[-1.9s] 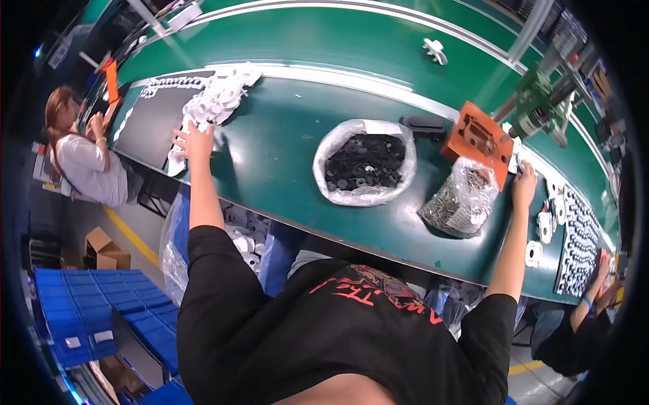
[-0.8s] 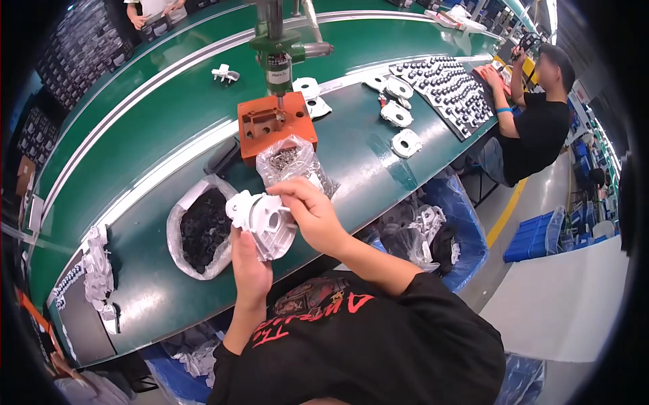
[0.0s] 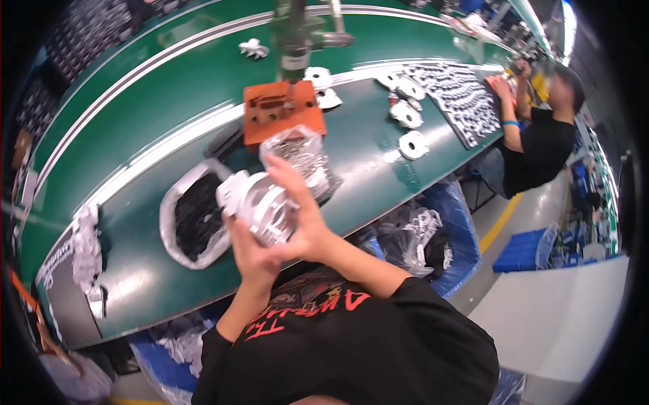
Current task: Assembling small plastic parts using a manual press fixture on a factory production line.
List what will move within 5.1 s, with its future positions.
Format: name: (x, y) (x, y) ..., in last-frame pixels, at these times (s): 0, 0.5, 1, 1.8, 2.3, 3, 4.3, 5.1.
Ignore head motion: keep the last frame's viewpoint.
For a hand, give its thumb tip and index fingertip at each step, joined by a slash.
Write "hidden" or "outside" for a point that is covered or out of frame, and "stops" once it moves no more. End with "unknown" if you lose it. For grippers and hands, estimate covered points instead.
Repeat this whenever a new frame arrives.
white plastic housing: (237, 194) (255, 194) (260, 187) (245, 185) (280, 101) (277, 107) stops
white plastic ring cover: (271, 211) (279, 205) (283, 203) (272, 199) hidden hidden hidden hidden
left hand: (244, 222)/(240, 189) (252, 223)/(253, 187) (274, 229)/(267, 182) (249, 214)/(239, 203) (276, 113)/(277, 105) (249, 140)/(249, 123) (209, 215)/(206, 209) (206, 174)/(206, 166)
right hand: (263, 254)/(269, 167) (273, 224)/(278, 159) (278, 219)/(279, 157) (269, 221)/(275, 146) (290, 155)/(291, 151) (287, 153)/(288, 149) stops

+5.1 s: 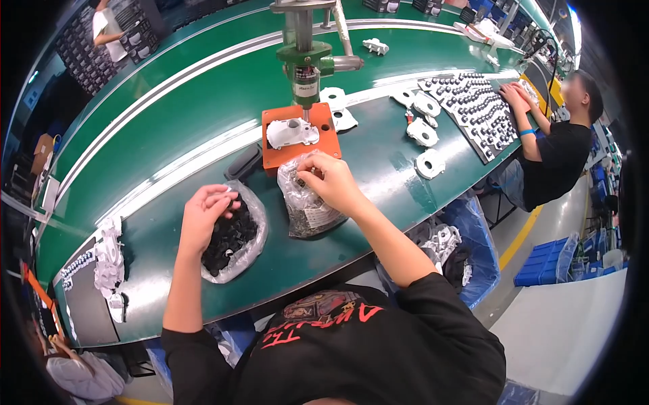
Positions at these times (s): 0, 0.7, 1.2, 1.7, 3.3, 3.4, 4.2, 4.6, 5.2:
press lever with red knob: (342, 28) (342, 28) (342, 28) (342, 28) (342, 28) (342, 28) (363, 30) (365, 85) (355, 30)
small black plastic part: (229, 198) (279, 150) (305, 127) (304, 128) (304, 128) (304, 128) (304, 128) (304, 128) (308, 123)
left hand: (226, 197)/(226, 189) (294, 105)/(291, 107) (301, 124)/(298, 117) (284, 149)/(284, 136) (289, 149)/(290, 138) (289, 148)/(291, 138) (293, 147)/(296, 137) (291, 152)/(295, 140) (298, 130)/(296, 113)
right hand: (302, 174)/(304, 169) (302, 179)/(303, 175) (301, 178)/(303, 174) (302, 172)/(304, 168) (315, 120)/(317, 118) (316, 123)/(316, 119) outside (363, 136)/(383, 136) outside/(344, 4)

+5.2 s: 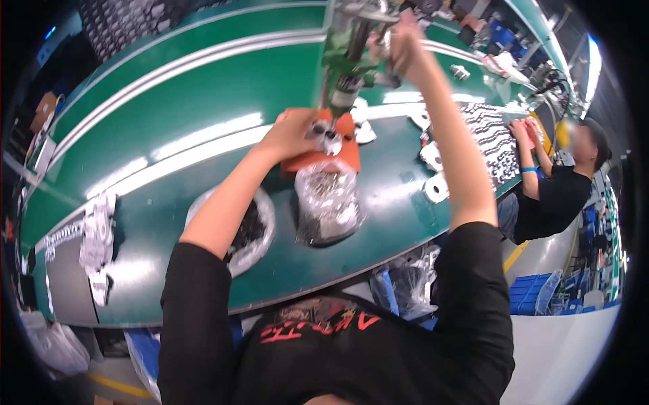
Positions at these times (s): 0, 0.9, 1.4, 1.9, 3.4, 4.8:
white plastic housing: (322, 134) (229, 120) (308, 75) stops
white plastic housing: hidden hidden (104, 210) (119, 226) (236, 258) (253, 235)
white plastic ring cover: (359, 107) (378, 133) (388, 153) (412, 154) (273, 231) (288, 227)
left hand: (318, 139)/(318, 122) (231, 113)/(216, 109) (145, 171)/(122, 154) (123, 229)/(120, 223) (219, 239)/(227, 232) (277, 258)/(262, 231)
right hand: (412, 15)/(387, 23) (374, 147)/(375, 134) (383, 151)/(391, 152) (422, 150)/(417, 149) (275, 232)/(279, 228) (304, 226)/(302, 200)

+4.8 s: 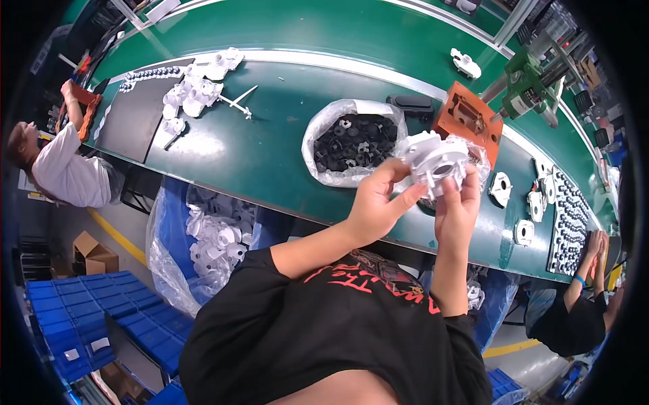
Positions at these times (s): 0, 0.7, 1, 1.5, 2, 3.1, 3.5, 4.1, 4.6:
white plastic housing: (421, 152) (475, 111) (478, 117) (478, 118) (472, 120) stops
small black plastic part: hidden hidden hidden hidden hidden hidden (478, 107) (475, 123) (472, 123)
left hand: (421, 187)/(418, 157) (465, 111)/(467, 110) (466, 119)/(468, 119) (468, 126)/(470, 112) (460, 120)/(470, 113) (390, 110)/(382, 102) (480, 97)/(474, 98) (477, 118)/(472, 106) (474, 117)/(470, 107)
right hand: (451, 177)/(458, 155) (455, 165)/(456, 165) (457, 164)/(460, 162) (458, 165)/(460, 163) (461, 158)/(466, 154) (460, 152)/(462, 150) (482, 148)/(484, 142) (497, 136)/(496, 133) (489, 126)/(487, 121)

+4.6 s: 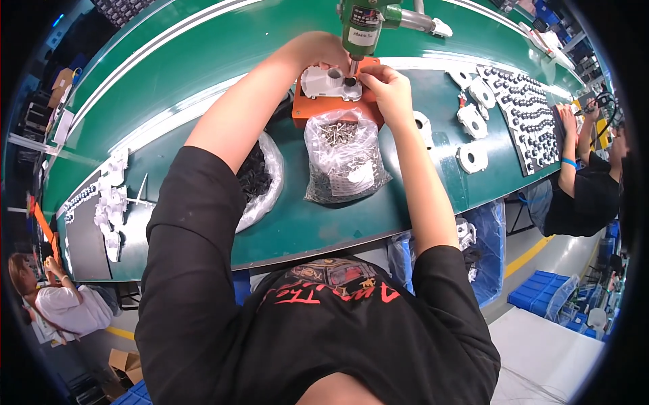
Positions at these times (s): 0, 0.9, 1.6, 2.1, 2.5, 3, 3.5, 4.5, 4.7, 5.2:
white plastic housing: (331, 83) (331, 81) (325, 85) (333, 88) (338, 85) (173, 94) (300, 64) stops
white plastic ring cover: (422, 129) (422, 129) (422, 129) (422, 129) (422, 129) (413, 123) (417, 123) (269, 229) (278, 226) (275, 200)
white plastic housing: hidden hidden hidden hidden hidden hidden (118, 197) (273, 196) (282, 193) (260, 173)
press lever with red knob: (419, 7) (419, 7) (414, 1) (410, 110) (425, 8) (418, 1) outside stops
left hand: (347, 75)/(338, 67) (336, 104)/(336, 86) (342, 107)/(342, 98) (338, 92)/(333, 78) (342, 80)/(336, 63) (238, 77)/(222, 63) (117, 202)/(114, 193) (264, 207)/(266, 186) (270, 208)/(271, 184) (262, 202)/(261, 186)
right hand: (363, 75)/(361, 70) (365, 91)/(359, 81) unknown

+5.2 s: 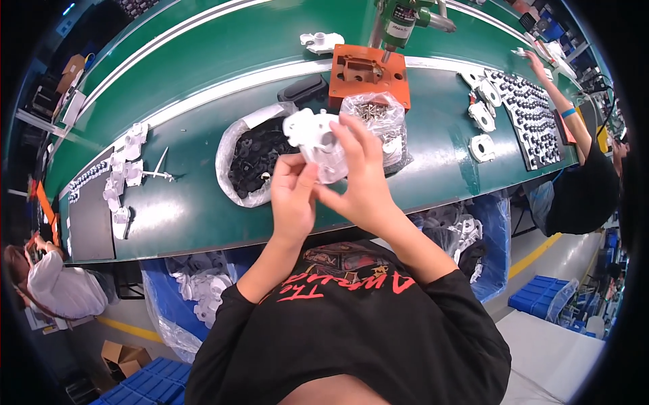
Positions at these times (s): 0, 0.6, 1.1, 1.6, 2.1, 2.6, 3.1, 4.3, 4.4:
white plastic housing: (307, 134) (365, 64) (370, 71) stops
small black plastic part: hidden hidden hidden hidden hidden (349, 46) (377, 67) stops
left hand: (305, 163)/(303, 150) (351, 75)/(347, 70) (361, 79)/(357, 77) (286, 135)/(283, 128) (276, 160)/(272, 155) (343, 42)/(343, 43) (373, 58)/(366, 55) (366, 91)/(361, 78) (366, 91)/(360, 78)
right hand: (320, 181)/(338, 121) (365, 115)/(370, 112) (364, 114)/(369, 111) (365, 113)/(369, 110) (367, 108)/(365, 101) (364, 109)/(367, 103) (365, 110)/(368, 104) (384, 66)/(385, 64) (384, 66)/(385, 64)

